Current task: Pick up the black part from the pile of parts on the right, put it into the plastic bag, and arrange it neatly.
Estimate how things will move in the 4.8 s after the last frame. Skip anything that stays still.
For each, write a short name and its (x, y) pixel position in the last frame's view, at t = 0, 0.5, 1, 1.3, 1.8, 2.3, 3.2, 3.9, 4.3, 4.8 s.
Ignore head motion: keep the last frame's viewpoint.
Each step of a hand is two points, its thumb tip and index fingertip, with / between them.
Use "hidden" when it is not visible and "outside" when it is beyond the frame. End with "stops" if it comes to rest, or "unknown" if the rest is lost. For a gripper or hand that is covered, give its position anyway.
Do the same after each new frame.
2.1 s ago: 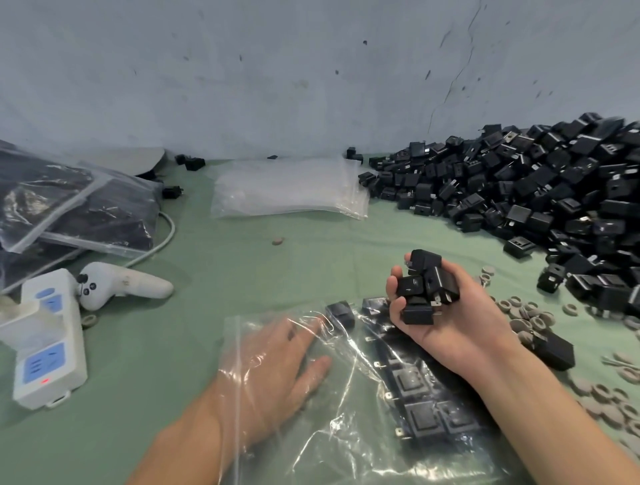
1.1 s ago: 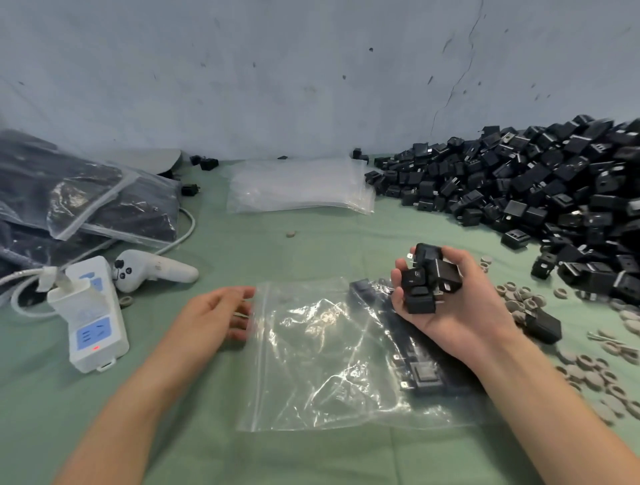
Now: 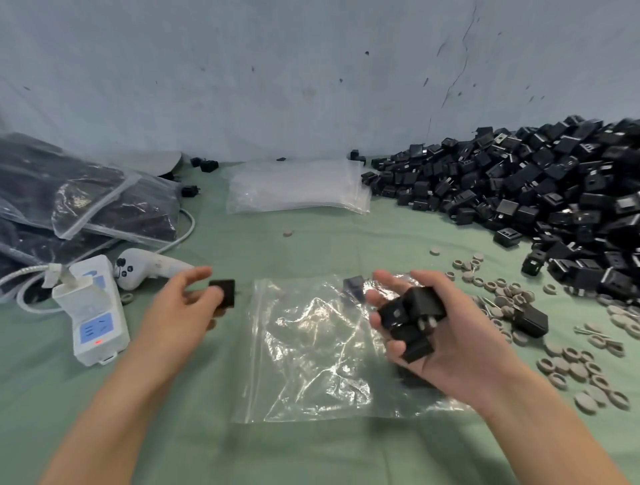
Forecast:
handful of black adapters: (412, 320) (439, 289) (431, 281) (429, 281) (432, 283) (432, 283) (413, 286) (429, 283) (450, 279) (445, 280)
black plug adapter: (222, 293) (302, 322) (348, 313) (347, 312) (359, 306) (362, 304) stops
black plug adapter: hidden hidden hidden hidden hidden hidden (401, 303) (239, 281) (277, 331) (325, 324)
left hand: (219, 287)/(217, 266) (299, 327)/(302, 306) (344, 314)/(350, 295) (341, 319)/(351, 299) (359, 317)/(344, 317) (353, 319)/(363, 318) (265, 279)/(289, 274) (262, 288)/(234, 274) (295, 344)/(289, 327) (329, 341)/(329, 304)
right hand: (401, 274)/(365, 280) (438, 252)/(412, 253) (426, 245)/(404, 246) (425, 246)/(403, 248) (430, 249)/(407, 250) (429, 249)/(408, 250) (423, 252)/(400, 254) (435, 255)/(416, 257) (455, 252)/(436, 249) (446, 253)/(429, 251)

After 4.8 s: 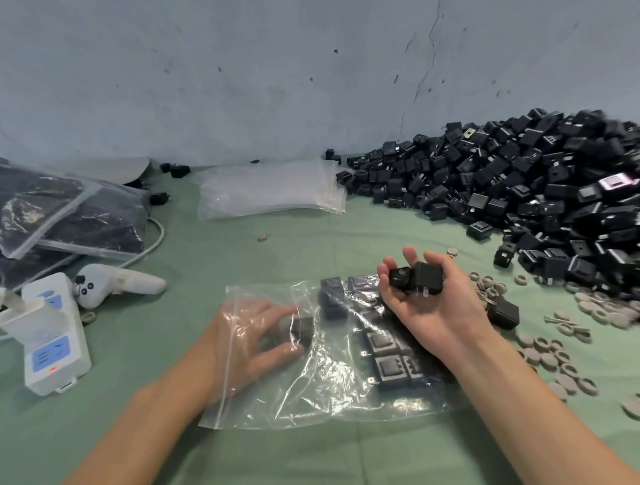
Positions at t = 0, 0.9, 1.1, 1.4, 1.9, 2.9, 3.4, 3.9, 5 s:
handful of black adapters: (417, 279) (414, 280) (414, 280) (411, 277) (381, 287) hidden hidden hidden hidden
black plug adapter: (299, 331) (338, 324) stops
black plug adapter: hidden hidden hidden hidden (366, 275) (216, 341) (281, 359) (325, 353) (351, 348)
black plug adapter: hidden hidden hidden hidden hidden (400, 297) (401, 298) (401, 298) (384, 288)
left hand: (302, 350)/(303, 311) (325, 327)/(309, 341) (326, 328)/(304, 340) (302, 308)/(299, 322) (259, 261)/(269, 257) (227, 352)/(238, 327) (268, 372)/(273, 330) (318, 364)/(324, 344) (270, 309)/(276, 318)
right hand: (417, 251)/(400, 250) (414, 254)/(398, 252) (413, 253)/(397, 251) (413, 244)/(400, 250) (365, 273)/(358, 246) (383, 257)/(367, 258) (383, 260)/(369, 259) (384, 261)/(370, 259) (394, 290)/(377, 246)

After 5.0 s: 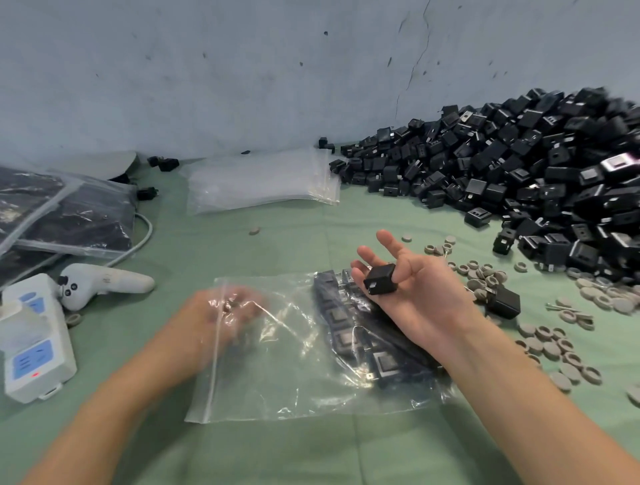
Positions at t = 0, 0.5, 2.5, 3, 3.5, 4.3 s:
clear zip bag being filled: (318, 348) (318, 348) (340, 348) (322, 363) (327, 351) (327, 351)
black plug adapter: (380, 280) (316, 291) hidden (292, 368) (333, 389) (357, 377)
left hand: (261, 306)/(268, 315) (312, 307)/(333, 274) unknown
right hand: (391, 282)/(372, 236) (316, 301)/(292, 247) (247, 353)/(210, 335) (312, 268)/(291, 255) (327, 296)/(316, 277) (364, 258)/(348, 241)

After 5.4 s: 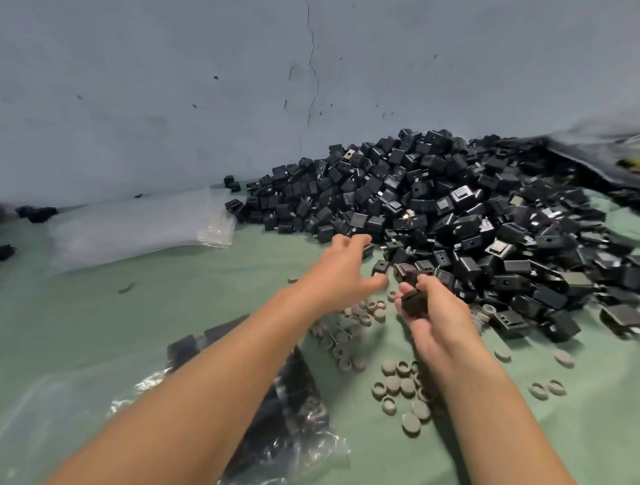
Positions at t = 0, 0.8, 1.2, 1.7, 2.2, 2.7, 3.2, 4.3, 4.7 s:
black plug adapter: (414, 302) (422, 293) (421, 297) (355, 299) hidden hidden hidden hidden hidden
handful of black adapters: hidden hidden hidden (288, 240) (156, 392) (166, 372) (180, 349) (213, 345) outside
left hand: (389, 276)/(372, 234) (364, 242)/(364, 223) (359, 237)/(363, 226) (301, 213)/(293, 208) (171, 395)/(171, 350) outside outside outside/(0, 440) outside/(3, 447)
right hand: (412, 284)/(408, 282) (415, 283)/(412, 276) (414, 284)/(409, 277) (350, 279)/(350, 280) (182, 341)/(151, 346) (167, 336)/(153, 334) (164, 318)/(169, 312) (197, 318)/(201, 312) outside

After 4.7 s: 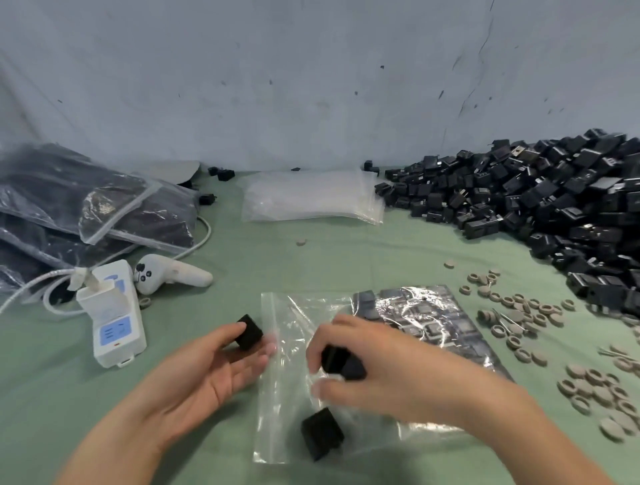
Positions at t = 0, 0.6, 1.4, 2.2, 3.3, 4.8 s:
handful of black adapters: (342, 362) (325, 387) (415, 293) (414, 293) (411, 294) (424, 287)
black plug adapter: (247, 332) (265, 339) (292, 337) (315, 313) (349, 301) (346, 301)
black plug adapter: (322, 433) (313, 440) (401, 291) (404, 291) (400, 291) hidden
left hand: (248, 327)/(263, 331) (273, 349)/(282, 317) (289, 347)/(280, 341) (308, 338)/(313, 328) (347, 341)/(347, 302) (264, 361)/(257, 337)
right hand: (316, 385)/(312, 365) (303, 458)/(288, 412) (397, 304)/(406, 278) (398, 303)/(407, 278) (399, 304)/(403, 280) (404, 289)/(402, 263)

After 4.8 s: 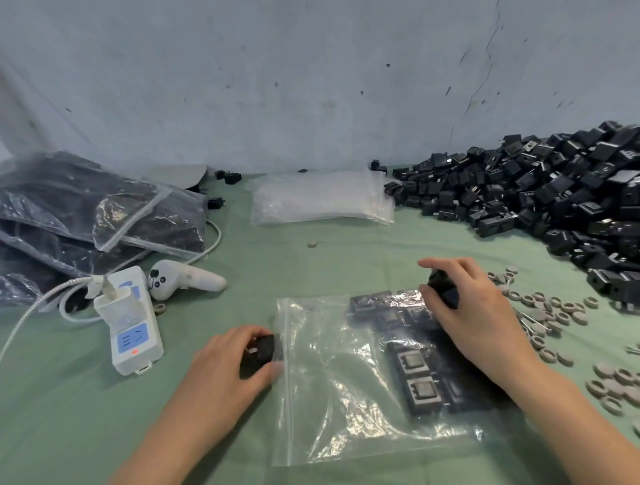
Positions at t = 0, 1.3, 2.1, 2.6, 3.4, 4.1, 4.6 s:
handful of black adapters: (443, 287) (434, 298) (479, 272) (423, 276) (474, 279) (471, 292) (467, 294)
black plug adapter: (259, 354) (361, 324) (371, 320) stops
black plug adapter: hidden hidden hidden (410, 262) (244, 321) (313, 350) (345, 350)
left hand: (283, 366)/(275, 342) (360, 339)/(359, 330) (295, 326)/(319, 324) (338, 277)/(352, 270) (236, 308)/(242, 298) (311, 369)/(317, 337) (345, 370)/(337, 329)
right hand: (422, 290)/(419, 263) (416, 301)/(408, 277) (455, 248)/(465, 237) (424, 258)/(399, 260) (466, 247)/(451, 253) (456, 256)/(451, 264) (453, 259)/(445, 266)

